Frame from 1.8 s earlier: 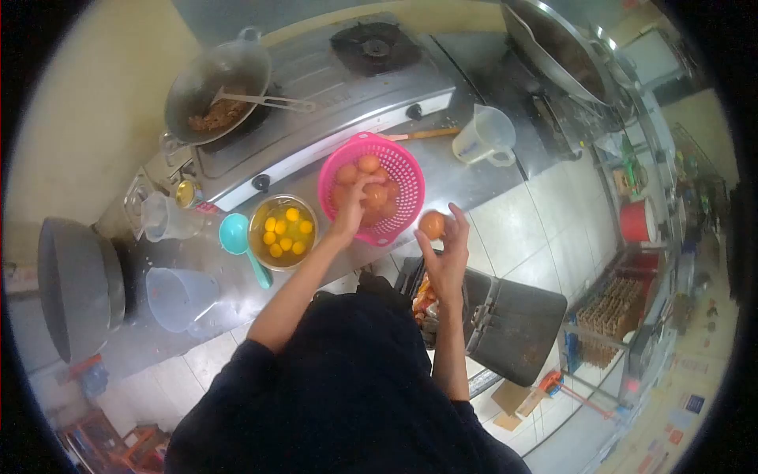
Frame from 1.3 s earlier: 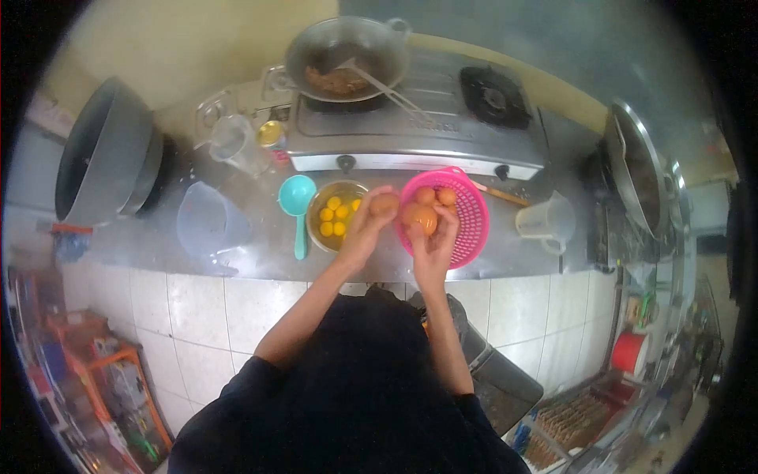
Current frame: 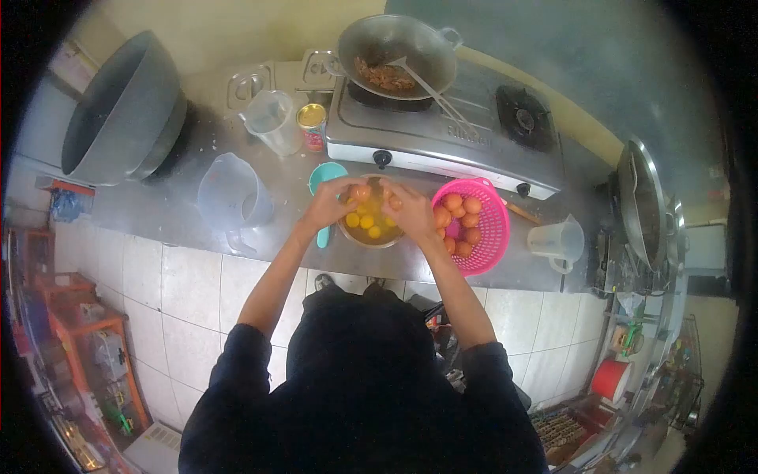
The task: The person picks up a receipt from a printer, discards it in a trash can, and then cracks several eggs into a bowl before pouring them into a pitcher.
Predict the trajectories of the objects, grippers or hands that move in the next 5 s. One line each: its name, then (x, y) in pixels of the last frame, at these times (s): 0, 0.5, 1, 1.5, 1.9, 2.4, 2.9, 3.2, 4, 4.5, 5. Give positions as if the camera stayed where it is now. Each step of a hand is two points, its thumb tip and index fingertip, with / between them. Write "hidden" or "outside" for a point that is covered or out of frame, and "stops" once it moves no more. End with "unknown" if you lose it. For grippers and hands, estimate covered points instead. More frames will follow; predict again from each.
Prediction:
brown egg: (394, 201) (463, 342) (489, 351) (496, 251) (448, 233) (419, 221) (393, 211) (388, 206) (387, 211) hidden hidden
brown egg: (360, 192) (467, 324) hidden hidden hidden hidden hidden hidden hidden hidden hidden
brown egg: hidden hidden (459, 224) (448, 221) (435, 218) (395, 210) (361, 203) (362, 202) (358, 201) hidden hidden
left hand: (360, 203)/(363, 180) (469, 262)/(480, 241) (458, 234)/(467, 220) (461, 201)/(473, 206) (438, 224)/(440, 195) (382, 221)/(388, 201) (362, 210)/(366, 193) (367, 207)/(374, 200) (368, 207)/(371, 198) (370, 197)/(368, 184) (363, 188)/(364, 190)
right hand: (383, 203)/(384, 180) (453, 324)/(478, 318) (483, 352)/(496, 349) (481, 256)/(509, 245) (433, 238)/(442, 214) (389, 229)/(388, 206) (382, 221)/(388, 198) (384, 214)/(388, 195) (378, 221)/(385, 201) (383, 218)/(387, 206) (462, 320)/(477, 316)

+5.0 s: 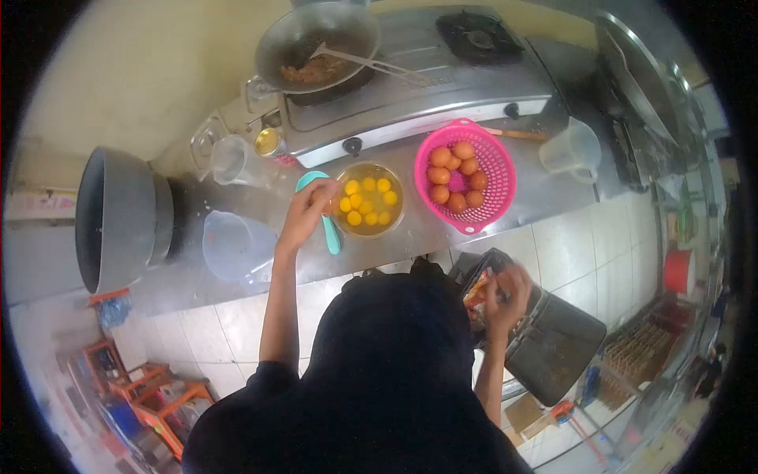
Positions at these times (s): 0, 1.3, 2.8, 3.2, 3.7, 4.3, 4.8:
steel mixing bowl: (367, 199) (349, 201) (209, 223) (297, 188) (377, 214) stops
brown egg: hidden hidden hidden hidden (299, 309) (370, 227) (375, 216)
left hand: (332, 190)/(338, 190) (253, 290)/(258, 283) (250, 281)/(261, 281) (255, 287)/(263, 284) (290, 307)/(297, 297) (360, 217)/(367, 215) (361, 208)/(378, 203)
right hand: (493, 278)/(507, 269) (376, 218)/(377, 202) (236, 247)/(221, 208) (303, 224)/(320, 205) (394, 249)/(390, 249) (435, 178)/(453, 163) (436, 179)/(452, 164)

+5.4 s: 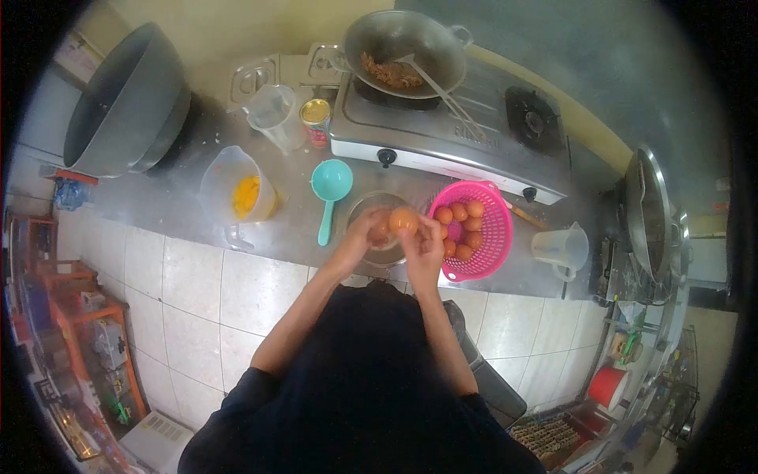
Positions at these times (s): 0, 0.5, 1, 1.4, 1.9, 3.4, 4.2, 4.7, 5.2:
brown egg: (379, 228) (365, 214) (369, 220) (379, 209) hidden hidden hidden hidden hidden
brown egg: (403, 222) (392, 216) (387, 221) (421, 292) (449, 354) (404, 211) (385, 231) (395, 235) (460, 341)
brown egg: hidden hidden hidden hidden hidden (376, 204) (368, 219) (368, 215) (462, 321)
left hand: (376, 211)/(390, 209) (383, 227)/(384, 211) (376, 229)/(385, 205) (381, 223)/(391, 201) (458, 244)/(457, 236) (376, 203)/(380, 191) (367, 230)/(375, 205) (364, 222)/(379, 201) (467, 279)/(480, 265)
right hand: (401, 230)/(413, 215) (389, 231)/(396, 203) (385, 232)/(389, 207) (390, 229)/(398, 203) (437, 360)/(463, 355) (397, 228)/(419, 204) (374, 231)/(377, 210) (386, 232)/(389, 212) (446, 321)/(477, 318)

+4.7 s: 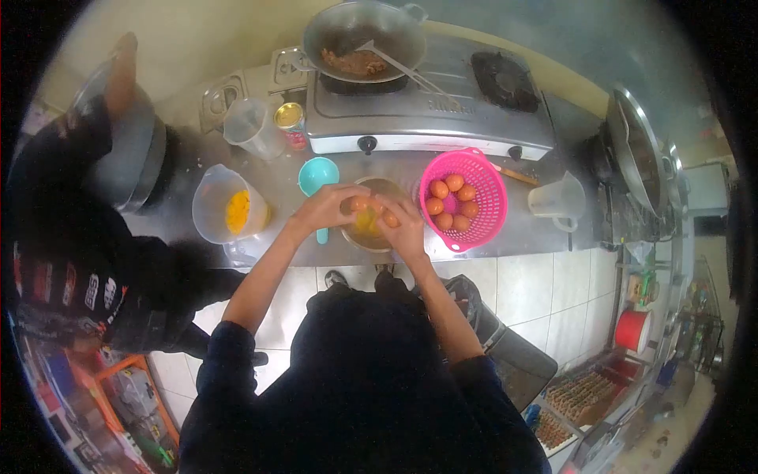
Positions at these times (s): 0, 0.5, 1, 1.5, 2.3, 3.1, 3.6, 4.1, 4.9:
brown egg: (392, 218) (478, 310) (508, 305) (502, 231) (407, 200) (390, 215) (396, 209) (401, 210) (493, 340)
brown egg: (361, 204) (476, 290) hidden hidden hidden hidden hidden hidden hidden
brown egg: hidden hidden hidden (456, 219) (393, 189) (370, 205) (377, 200) (376, 188) hidden
left hand: (358, 213)/(368, 188) (472, 246)/(482, 230) (452, 231)/(456, 218) (453, 220)/(462, 207) (384, 178)/(396, 172) (371, 217)/(367, 193) (379, 213)/(374, 188) (376, 205)/(375, 180) (466, 228)/(462, 217)
right hand: (382, 217)/(381, 197) (460, 293)/(490, 284) (501, 304)/(518, 299) (492, 234)/(512, 227) (397, 215)/(423, 192) (375, 218)/(376, 193) (383, 211)/(383, 189) (389, 209)/(394, 184) (490, 334)/(500, 334)

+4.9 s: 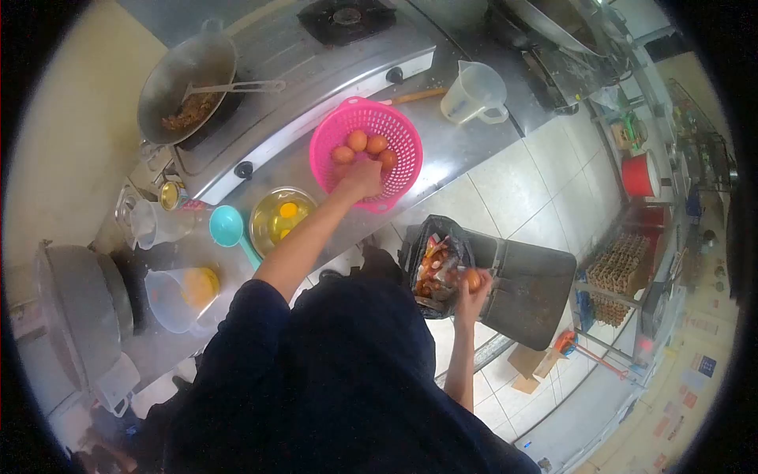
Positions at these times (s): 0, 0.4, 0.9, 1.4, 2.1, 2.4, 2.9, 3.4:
brown egg: (471, 280) (371, 167) (285, 212) (283, 224) (294, 213) (339, 232) (467, 287) (355, 185)
brown egg: hidden (352, 169) (264, 221) (267, 224) (251, 225) (324, 217) hidden hidden
left hand: (383, 183)/(375, 174) (324, 149)/(356, 146) (272, 230)/(257, 202) (274, 234)/(261, 217) (256, 232)/(246, 211) (314, 237)/(305, 201) (364, 178)/(357, 171) (312, 178)/(341, 155)
right hand: (465, 276)/(477, 270) (365, 181)/(387, 152) (274, 230)/(265, 200) (275, 230)/(262, 213) (286, 217)/(273, 198) (312, 232)/(326, 196) (456, 287)/(469, 277) (345, 205)/(362, 164)

